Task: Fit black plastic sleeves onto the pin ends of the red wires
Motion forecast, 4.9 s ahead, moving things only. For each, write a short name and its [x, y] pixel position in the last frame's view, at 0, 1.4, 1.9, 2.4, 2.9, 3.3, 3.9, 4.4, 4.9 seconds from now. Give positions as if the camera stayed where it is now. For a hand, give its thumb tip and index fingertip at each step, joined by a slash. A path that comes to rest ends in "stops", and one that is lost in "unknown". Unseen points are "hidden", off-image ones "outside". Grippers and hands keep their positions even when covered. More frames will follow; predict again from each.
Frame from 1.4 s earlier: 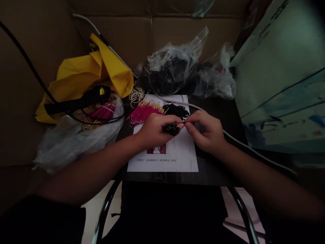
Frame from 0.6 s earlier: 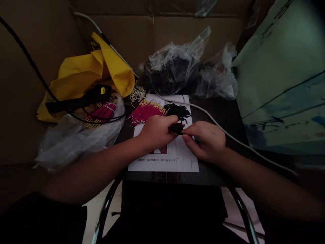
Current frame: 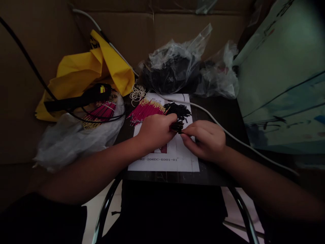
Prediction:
bundle of red wires with black-sleeved pins: [176, 127] [179, 134] [180, 135] [180, 134] [179, 132] [179, 133] [183, 145] stops
small black plastic sleeve: [180, 132] [186, 130] [187, 131] hidden hidden hidden hidden hidden hidden
left hand: [175, 127]/[170, 127] [190, 141]/[181, 143] [190, 142]/[182, 144] [188, 140]/[183, 143] [184, 139]/[179, 143] [186, 140]/[180, 143] [184, 151]/[178, 151] stops
right hand: [182, 138]/[183, 135] [189, 134]/[188, 131] [190, 135]/[189, 133] [188, 137]/[183, 129] [186, 139]/[181, 126] [186, 140]/[182, 121] [180, 126]/[177, 121] [176, 127]/[176, 124] [179, 125]/[180, 125]

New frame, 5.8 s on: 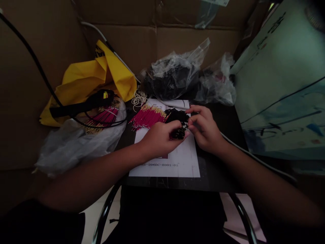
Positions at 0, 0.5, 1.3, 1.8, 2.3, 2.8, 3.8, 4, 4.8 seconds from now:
small black plastic sleeve: [187, 124] [186, 128] [184, 128] [184, 129] [186, 127] [191, 135] [187, 138] stops
left hand: [188, 136]/[182, 136] [179, 140]/[183, 137] [180, 134]/[182, 131] [180, 135]/[182, 134] [185, 132]/[183, 134] [190, 143]/[177, 146] [188, 145]/[180, 148] stops
right hand: [189, 127]/[189, 127] [188, 131]/[187, 131] [188, 130]/[185, 128] [189, 131]/[185, 128] [189, 131]/[188, 129] [195, 137]/[195, 136] [190, 141]/[189, 139] stops

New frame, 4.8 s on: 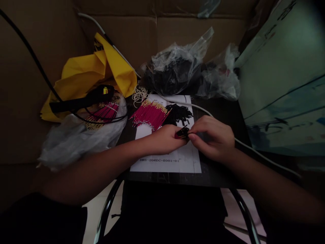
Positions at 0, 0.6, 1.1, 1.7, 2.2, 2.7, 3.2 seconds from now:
bundle of red wires with black-sleeved pins: [181, 134] [182, 135] [183, 136] [183, 136] [182, 136] [179, 131] [175, 124]
left hand: [188, 141]/[179, 143] [188, 141]/[179, 144] [188, 142]/[178, 144] [189, 142]/[178, 144] [189, 140]/[178, 145] [192, 139]/[177, 140] [189, 128]/[175, 133]
right hand: [190, 137]/[190, 135] [190, 138]/[191, 137] [191, 140]/[191, 140] [191, 139]/[189, 133] [187, 135]/[182, 124] [194, 122]/[190, 119] [186, 127]/[186, 125]

